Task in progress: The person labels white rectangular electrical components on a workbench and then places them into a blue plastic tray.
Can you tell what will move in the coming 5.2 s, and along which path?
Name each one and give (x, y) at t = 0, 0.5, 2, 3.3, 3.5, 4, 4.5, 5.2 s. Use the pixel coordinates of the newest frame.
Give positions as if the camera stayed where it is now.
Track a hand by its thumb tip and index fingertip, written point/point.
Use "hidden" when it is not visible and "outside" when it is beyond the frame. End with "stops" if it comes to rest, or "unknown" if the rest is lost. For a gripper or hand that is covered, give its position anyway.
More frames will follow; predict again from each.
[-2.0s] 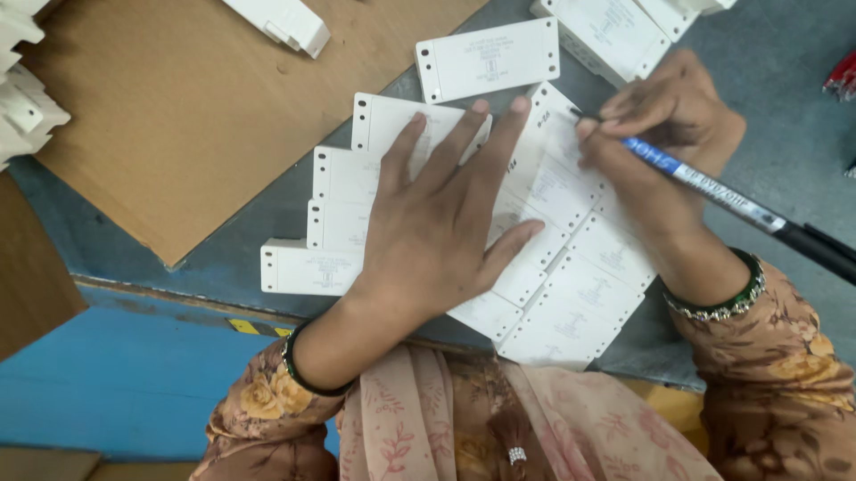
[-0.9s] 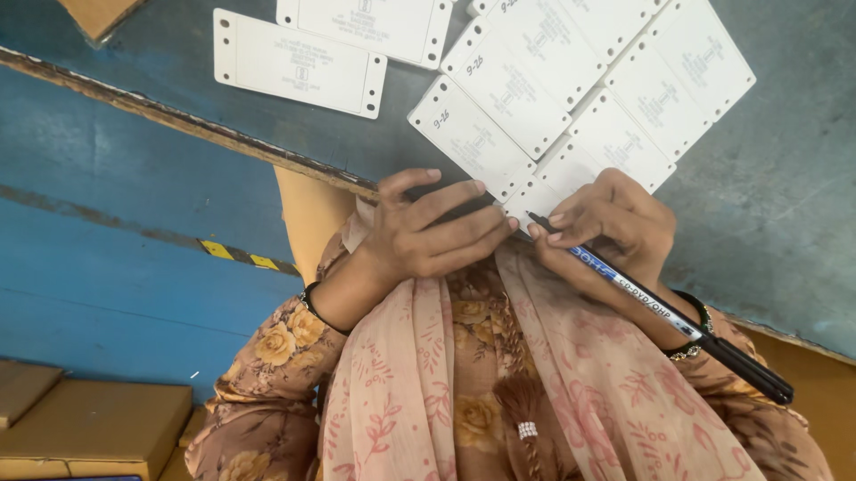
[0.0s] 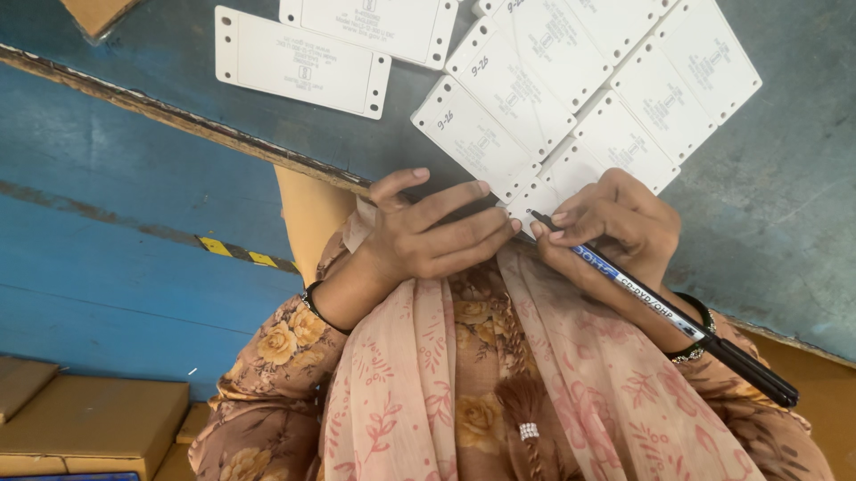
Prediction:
black and blue marker pen: (663, 306) (670, 311) (667, 308) (738, 282) (723, 272) (723, 273) (728, 275) (732, 273)
left hand: (492, 225)/(508, 229) (495, 226)/(509, 229) (499, 225)/(504, 232) (549, 240)/(551, 170) (554, 236)/(557, 167) (556, 244)/(559, 170) stops
right hand: (539, 231)/(566, 236) (542, 233)/(566, 238) (544, 227)/(572, 236) (582, 206)/(618, 214) (576, 199)/(615, 207) (574, 201)/(612, 206) (577, 199)/(615, 207) (583, 194)/(623, 204)

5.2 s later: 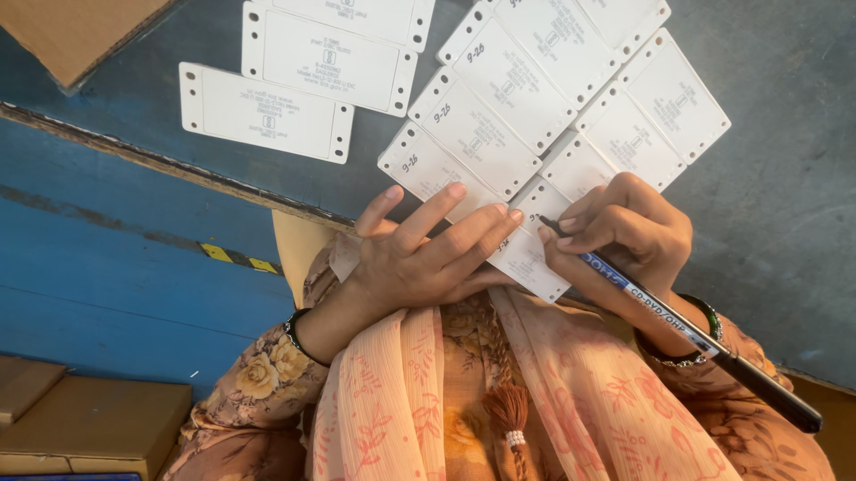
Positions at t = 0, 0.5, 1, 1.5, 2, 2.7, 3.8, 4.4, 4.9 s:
black and blue marker pen: (679, 321) (685, 324) (686, 321) (732, 293) (717, 278) (719, 279) (728, 281) (730, 281) (794, 234)
left hand: (518, 282)/(517, 212) (519, 282)/(520, 213) (519, 281)/(519, 212) (534, 316)/(536, 202) (542, 299)/(544, 185) (542, 296)/(545, 185) (544, 292)/(545, 183) (545, 287)/(542, 182) (566, 282)/(579, 157)
right hand: (543, 233)/(579, 246) (546, 232)/(583, 248) (547, 228)/(584, 244) (599, 216)/(632, 231) (573, 193)/(613, 205) (572, 196)/(610, 207) (581, 187)/(619, 203) (583, 182)/(621, 198) (650, 140)/(682, 153)

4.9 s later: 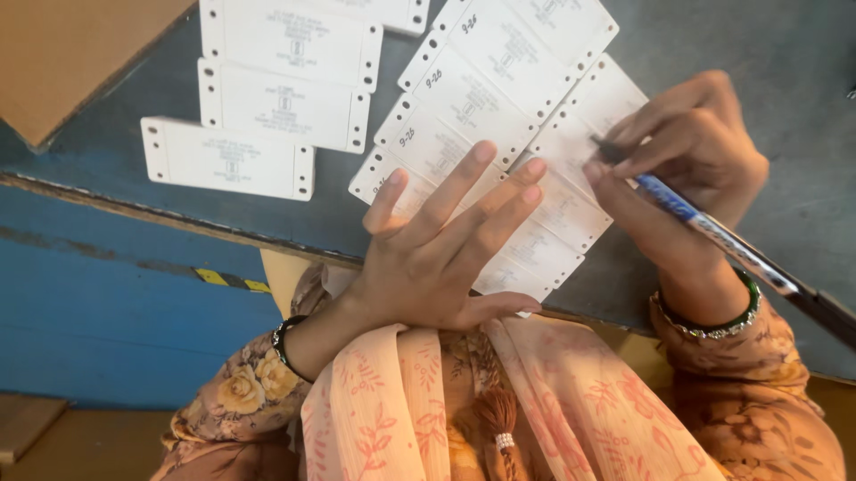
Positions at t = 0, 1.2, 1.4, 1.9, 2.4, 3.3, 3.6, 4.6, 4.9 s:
black and blue marker pen: (736, 249) (712, 232) (720, 229) (726, 230) (728, 225) (769, 195) (754, 188) stops
left hand: (530, 304)/(530, 186) (551, 276)/(533, 156) (551, 277)/(531, 155) (553, 274)/(531, 152) (550, 269)/(529, 151) (600, 245)/(600, 97) (592, 233)/(588, 92) (588, 231)/(575, 96) (590, 231)/(576, 97)
right hand: (599, 163)/(630, 175) (569, 163)/(607, 172) (574, 156)/(613, 167) (575, 149)/(611, 162) (584, 147)/(611, 157) (621, 116)/(653, 119) (608, 114)/(637, 117) (613, 108)/(642, 117) (604, 106)/(636, 116)

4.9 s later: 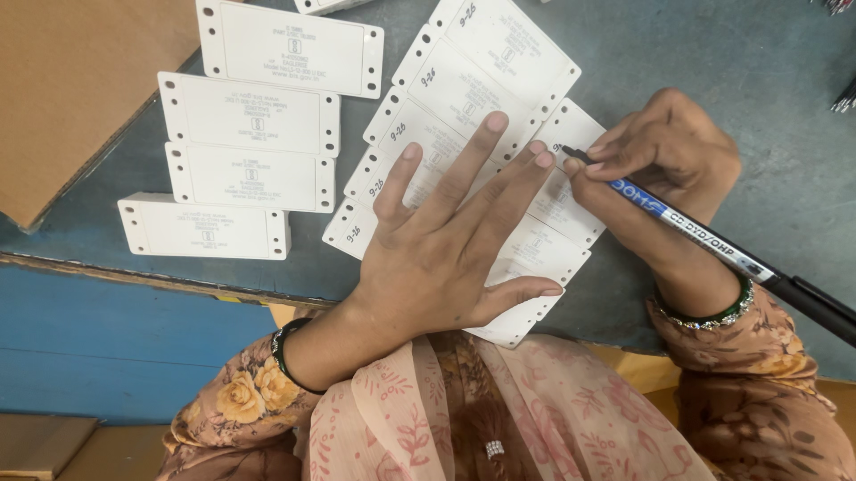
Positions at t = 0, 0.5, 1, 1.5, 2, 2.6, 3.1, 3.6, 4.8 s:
black and blue marker pen: (720, 246) (718, 245) (720, 239) (725, 235) (724, 235) (719, 245) (589, 265) (574, 282) (593, 301)
three white rectangular components: (527, 271) (527, 271) (527, 271) (527, 271) (527, 271) (527, 271) (527, 271) (527, 271) (479, 301)
two white rectangular components: (568, 184) (568, 184) (568, 184) (568, 184) (568, 184) (568, 184) (568, 184) (568, 184) (536, 209)
blue plastic tray: hidden hidden hidden hidden hidden hidden (141, 344) (169, 310) (156, 333)
left hand: (558, 289)/(535, 161) (557, 290)/(534, 161) (557, 287)/(533, 157) (555, 286)/(532, 159) (555, 287)/(530, 162) (412, 370)/(379, 312) (326, 323)/(290, 292) (306, 297)/(315, 292) (436, 345)/(509, 307)
right hand: (569, 159)/(600, 170) (574, 157)/(605, 171) (582, 147)/(608, 166) (586, 147)/(613, 162) (577, 147)/(606, 167) (728, 164)/(720, 97) (567, 215)/(598, 183) (548, 237)/(582, 198) (577, 242)/(599, 232)

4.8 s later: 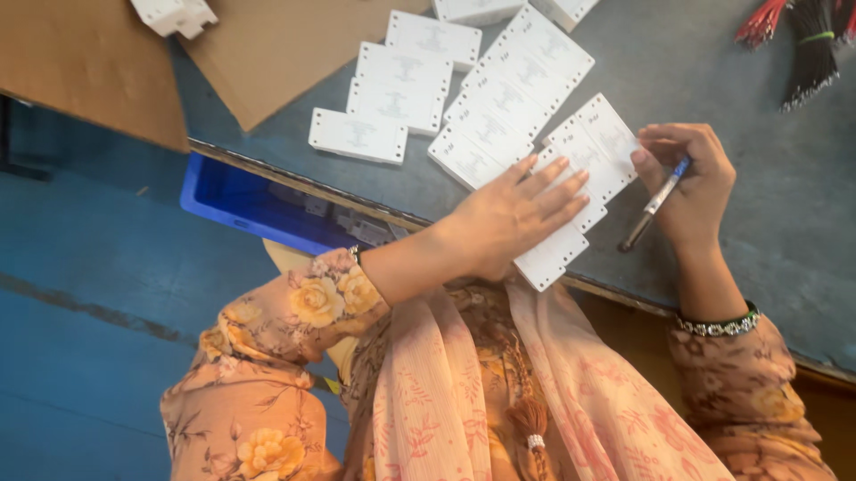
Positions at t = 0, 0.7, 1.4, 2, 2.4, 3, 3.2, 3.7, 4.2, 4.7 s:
black and blue marker pen: (655, 203) (635, 209) (596, 197) (595, 233) (387, 308) (577, 159) (620, 103) (577, 113) (519, 255) (404, 278)
three white rectangular components: (551, 227) (546, 238) (287, 248) hidden hidden hidden hidden hidden hidden hidden
two white rectangular components: (595, 147) (593, 146) (592, 137) (574, 157) (340, 246) hidden hidden hidden hidden hidden
row of five white components: (510, 100) (510, 100) (510, 100) (510, 100) (510, 100) (510, 100) (510, 100) (504, 129) (436, 204) (330, 226)
left hand: (513, 264)/(584, 193) (520, 264)/(579, 230) (242, 238)/(286, 196) (217, 209)/(237, 191) (205, 241)/(239, 206) (237, 243)/(199, 207) (398, 247)/(366, 187) (457, 221)/(426, 152) (382, 241)/(367, 210) (296, 228)/(288, 207)
right hand: (634, 146)/(651, 135) (600, 166)/(642, 124) (571, 184)/(626, 99) (554, 202)/(595, 133) (360, 292)/(316, 227) (531, 119)/(580, 44) (578, 68)/(617, 8) (533, 100)/(567, 41) (489, 223)/(509, 165) (373, 265)/(364, 213)

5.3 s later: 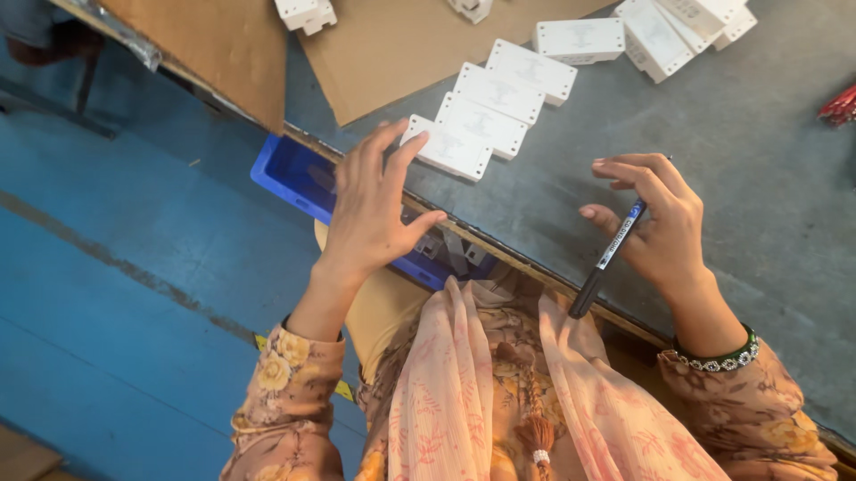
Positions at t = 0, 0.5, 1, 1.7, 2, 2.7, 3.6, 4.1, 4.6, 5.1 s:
black and blue marker pen: (611, 251) (640, 127) (568, 97) (577, 136) (577, 123) (582, 96) (704, 96) (576, 278) (719, 69) (697, 69)
white rectangular component: (447, 148) (448, 152) (452, 149) (487, 166) (499, 181) (494, 174) stops
white rectangular component: (481, 126) (481, 126) (483, 127) (510, 145) (514, 157) (512, 147) stops
white rectangular component: (499, 94) (499, 94) (499, 94) (499, 94) (524, 120) stops
white rectangular component: (531, 71) (531, 71) (531, 71) (534, 80) (539, 79) (541, 80) (546, 94) stops
white rectangular component: (579, 39) (579, 39) (572, 41) (574, 73) (574, 72) (575, 72) (580, 86) stops
white rectangular component: (698, 13) (698, 13) (698, 13) (698, 13) (698, 13) (698, 13) (721, 30) (563, 218) stops
left hand: (439, 219)/(420, 137) (449, 209)/(480, 96) (444, 180)/(466, 132) (475, 151)/(456, 64) (522, 139)/(499, 68) (536, 59)/(523, 8) (441, 103)/(437, 69) (443, 113)/(435, 84) (465, 153)/(455, 126) (463, 151)/(451, 128)
right hand: (578, 207)/(598, 164) (621, 84)/(653, 38) (570, 47)/(569, 27) (577, 95)/(581, 66) (573, 78)/(578, 54) (566, 49)/(573, 26) (697, 60)/(751, 18) (566, 247)/(584, 212) (683, 45)/outside (659, 79)/outside

